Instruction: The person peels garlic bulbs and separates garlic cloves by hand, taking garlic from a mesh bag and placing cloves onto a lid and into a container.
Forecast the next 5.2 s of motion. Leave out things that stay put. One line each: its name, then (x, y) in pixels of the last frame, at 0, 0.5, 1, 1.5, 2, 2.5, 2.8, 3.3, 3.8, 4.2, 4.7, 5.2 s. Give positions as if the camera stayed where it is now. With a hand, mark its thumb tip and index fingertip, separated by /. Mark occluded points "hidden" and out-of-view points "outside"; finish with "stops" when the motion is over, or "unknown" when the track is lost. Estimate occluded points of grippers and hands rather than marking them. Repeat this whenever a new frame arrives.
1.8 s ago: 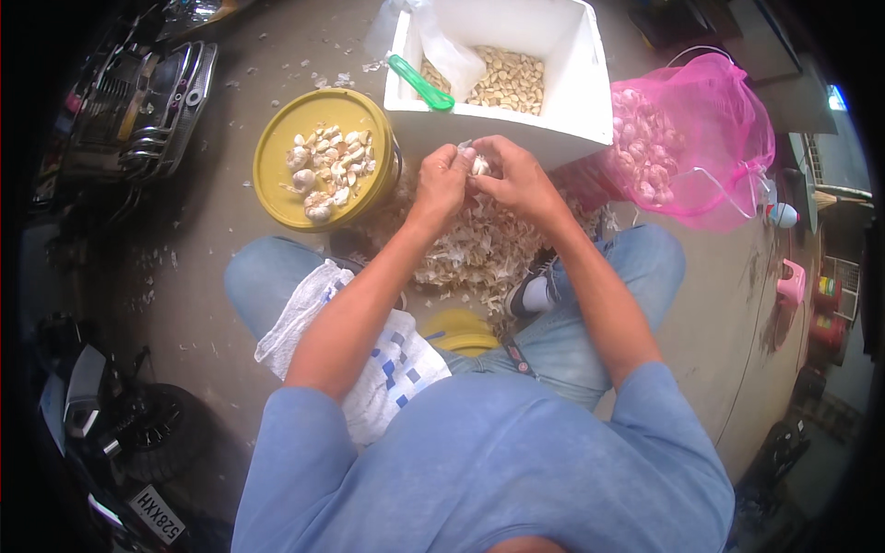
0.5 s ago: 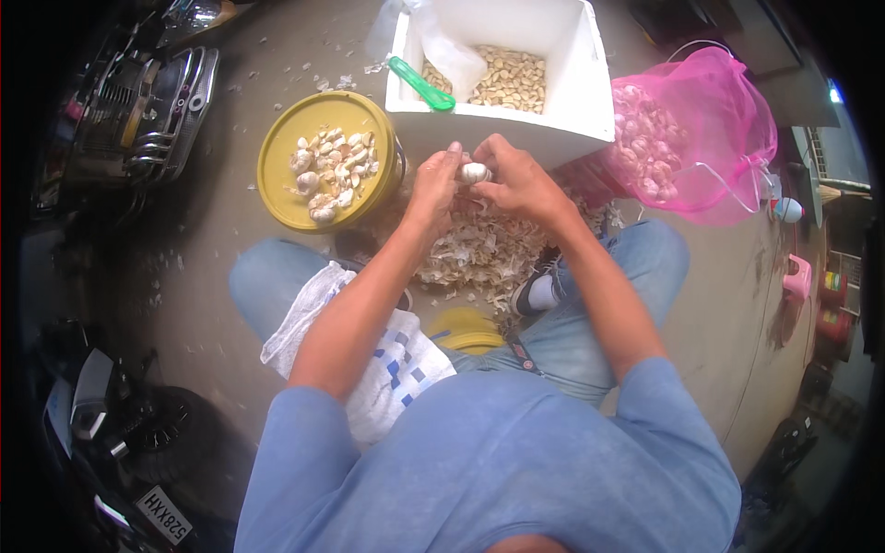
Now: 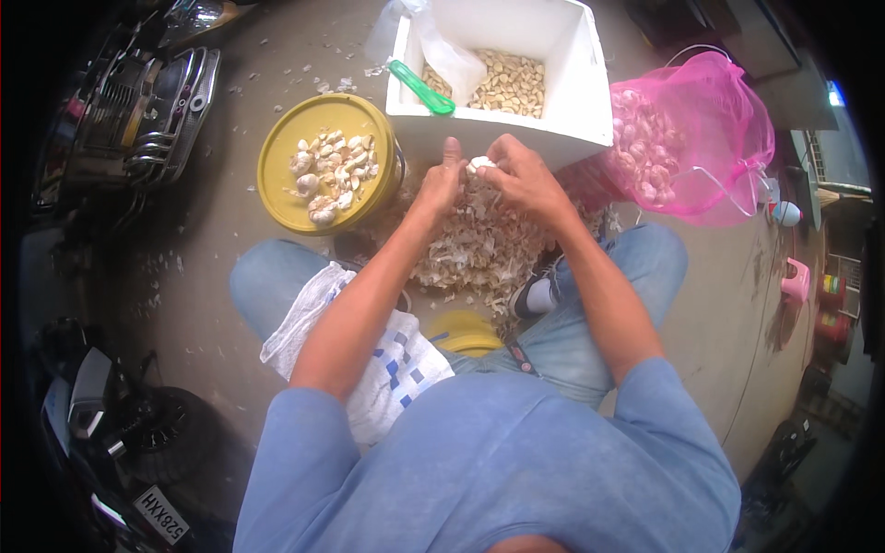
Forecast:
garlic bulb: (481, 166) (468, 172) (471, 169) (467, 153) (469, 155) (467, 149) (464, 158) (459, 160) (454, 162) (459, 160) (460, 165) (453, 171)
left hand: (455, 142)/(470, 173) (458, 144)/(479, 162) (437, 133)/(460, 158) (486, 140)/(478, 150) (496, 144)/(485, 152) (463, 127)/(474, 144) (462, 129)/(473, 147) (445, 125)/(456, 146) (434, 124)/(454, 153) stops
right hand: (479, 166)/(491, 166) (469, 164)/(479, 159) (477, 165)/(462, 161) (485, 136)/(477, 148) (487, 135)/(482, 152) (469, 139)/(484, 153) (458, 150)/(470, 163) (460, 143)/(462, 153) (465, 133)/(464, 140) (445, 155)/(459, 165) (460, 145)/(471, 152) (453, 153)/(464, 162)

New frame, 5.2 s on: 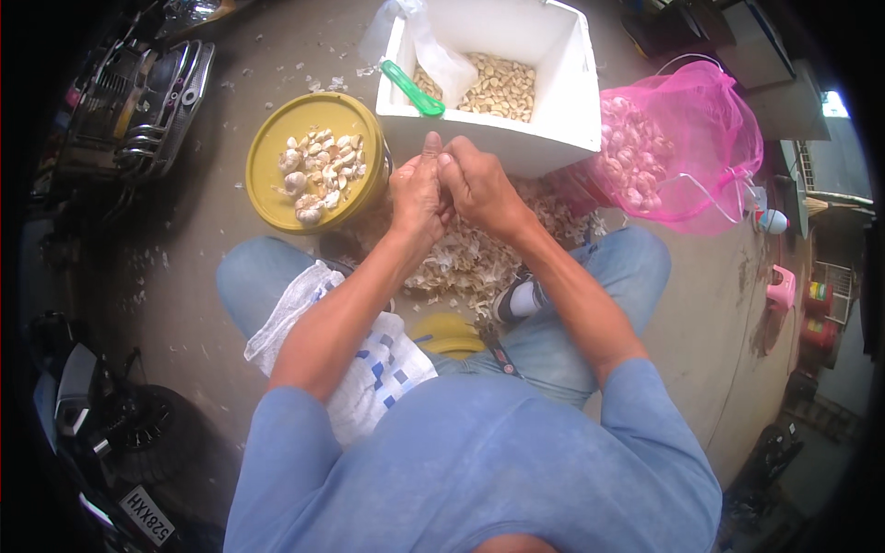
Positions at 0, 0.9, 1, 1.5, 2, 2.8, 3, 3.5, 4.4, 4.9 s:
garlic bulb: (441, 173) (443, 160) (446, 164) (454, 164) (477, 172) (461, 152) (449, 142) (435, 134) (342, 144) (340, 145)
left hand: (428, 128)/(443, 159) (479, 154)/(464, 152) (478, 155)/(465, 157) (476, 155)/(475, 171) (500, 178)/(497, 192) (458, 141)/(468, 159) (448, 131)/(455, 152) (432, 120)/(440, 137) (330, 137)/(340, 140) (330, 138)/(337, 139)
right hand: (442, 155)/(452, 165) (478, 129)/(468, 148) (477, 131)/(466, 149) (477, 136)/(474, 152) (478, 136)/(475, 158) (470, 147)/(459, 139) (461, 140)/(446, 138) (440, 131)/(428, 127) (343, 137)/(338, 136) (340, 137)/(335, 135)

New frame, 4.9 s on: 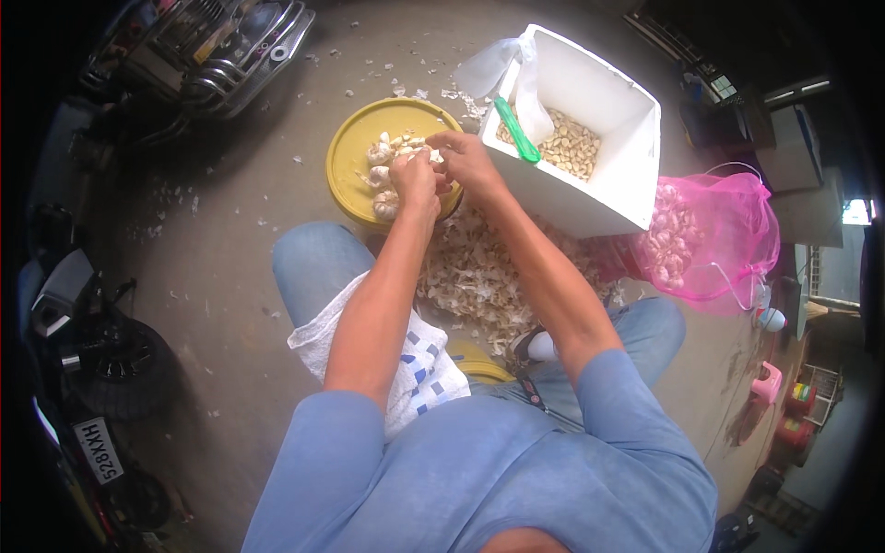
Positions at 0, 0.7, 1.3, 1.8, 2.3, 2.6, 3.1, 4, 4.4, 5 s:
garlic bulb: (431, 156) (429, 131) (533, 184) (538, 202) (538, 198) (533, 184) (538, 184) (544, 197) (537, 208) (529, 200)
left hand: (424, 146)/(429, 149) (424, 105)/(435, 112) (524, 158)/(537, 163) (534, 182)/(535, 202) (536, 172)/(540, 187) (528, 163)/(534, 174) (541, 168)/(541, 177) (547, 173)/(533, 201) (538, 175)/(536, 202) (522, 168)/(527, 191)
right hand: (437, 149)/(430, 145) (447, 156)/(452, 145) (525, 201)/(539, 172) (547, 203)/(542, 195) (568, 197)/(558, 184) (550, 205)/(545, 193) (562, 191)/(553, 198) (548, 193)/(550, 205) (545, 197)/(548, 207) (538, 197)/(540, 204)

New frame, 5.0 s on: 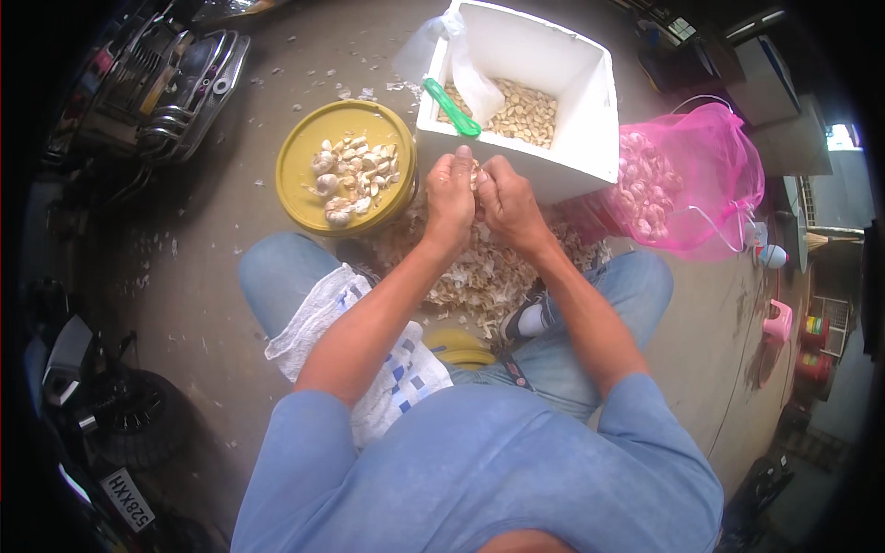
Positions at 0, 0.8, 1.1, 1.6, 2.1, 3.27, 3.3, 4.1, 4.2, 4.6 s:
garlic bulb: (474, 176) (489, 172) (496, 160) (503, 171) (492, 175) (493, 169) (493, 169) (505, 185) (506, 183) (506, 167)
left hand: (461, 145)/(472, 167) (472, 149)/(478, 163) (495, 154)/(501, 170) (504, 156)/(506, 184) (483, 147)/(491, 174) (490, 153)/(498, 172) (492, 153)/(499, 173) (523, 171)/(500, 204) (520, 168)/(498, 203) (512, 165)/(509, 170)
right hand: (483, 171)/(487, 178) (503, 166)/(500, 171) (502, 161)/(501, 163) (502, 177)/(509, 177) (501, 160)/(504, 170) (497, 169)/(510, 166) (497, 169)/(510, 166) (546, 134)/(536, 143) (549, 136)/(538, 143) (524, 141)/(519, 143)

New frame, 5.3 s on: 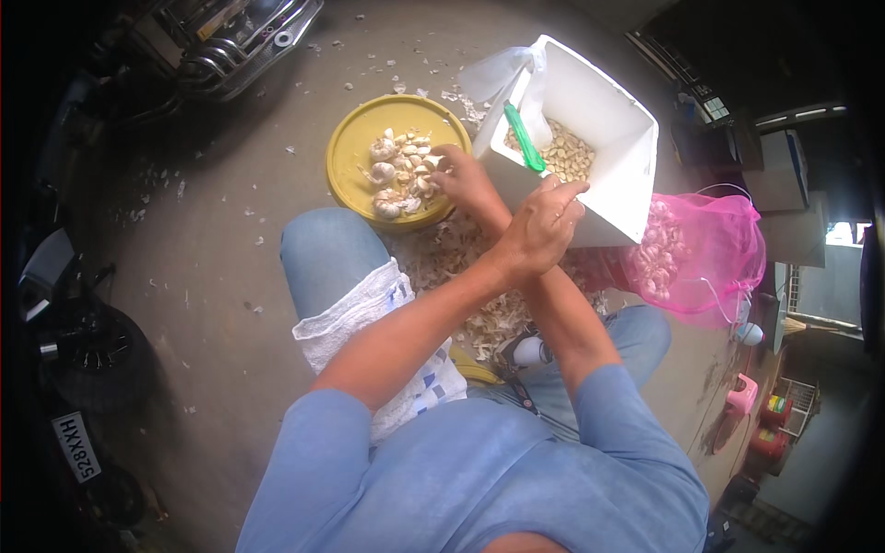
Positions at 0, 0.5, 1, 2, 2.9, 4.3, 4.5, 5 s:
garlic bulb: (567, 198) (560, 203) (555, 214) (555, 208) (551, 202) (564, 205) stops
left hand: (578, 203)/(580, 189) (575, 187)/(557, 194) (561, 195)/(552, 210) (556, 193)/(552, 210) (547, 191)/(541, 204) (566, 193)/(560, 209) (570, 186)/(568, 199) (564, 179)/(564, 182)
right hand: (430, 175)/(433, 156) (555, 236)/(557, 209) (559, 217)/(562, 222) (554, 212)/(562, 218) (555, 196)/(553, 211) (580, 198)/(572, 211) (575, 193)/(569, 199) (453, 177)/(448, 174)

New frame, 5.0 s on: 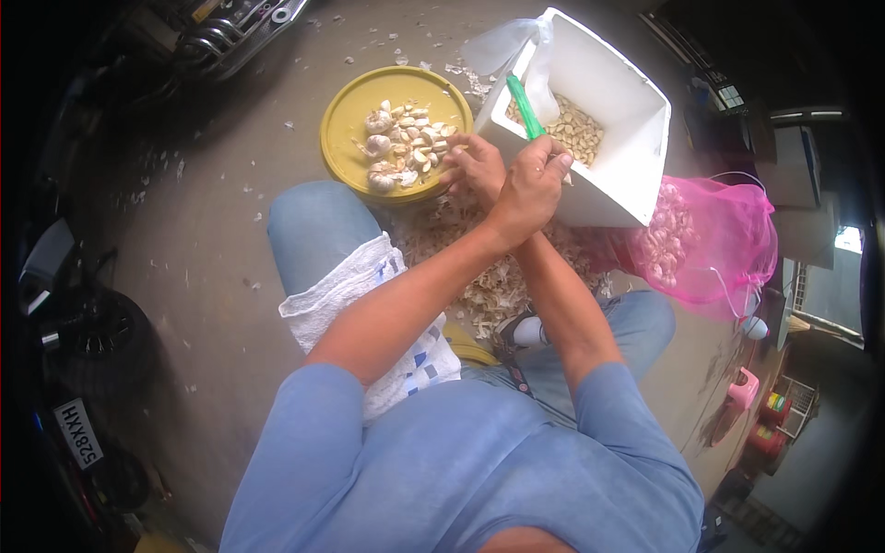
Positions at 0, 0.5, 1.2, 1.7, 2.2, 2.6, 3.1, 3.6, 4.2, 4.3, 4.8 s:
garlic bulb: (566, 174) (575, 185) (565, 180) (503, 134) (443, 98) (455, 99) (416, 47) (563, 178) (565, 194) (561, 196) hidden
small thin garlic clove: hidden hidden hidden (572, 187) (561, 190) (533, 201) (449, 159) hidden hidden hidden hidden
left hand: (568, 153)/(568, 157) (585, 179)/(582, 184) (581, 176)/(569, 180) (515, 110)/(509, 129) (453, 82)/(447, 79) (455, 69)/(463, 71) (403, 38)/(416, 39) (566, 163)/(553, 167) (563, 179)/(555, 192) (566, 183)/(555, 195) (543, 249)/(550, 243)
right hand: (452, 149)/(448, 146) (599, 178)/(576, 169) (576, 183)/(572, 189) (581, 190)/(580, 191) (565, 192)/(564, 191) (538, 202)/(539, 201) (455, 164)/(455, 162) (570, 187)/(563, 167) (567, 200)/(569, 201) (566, 204)/(573, 206) (527, 175)/(531, 171)

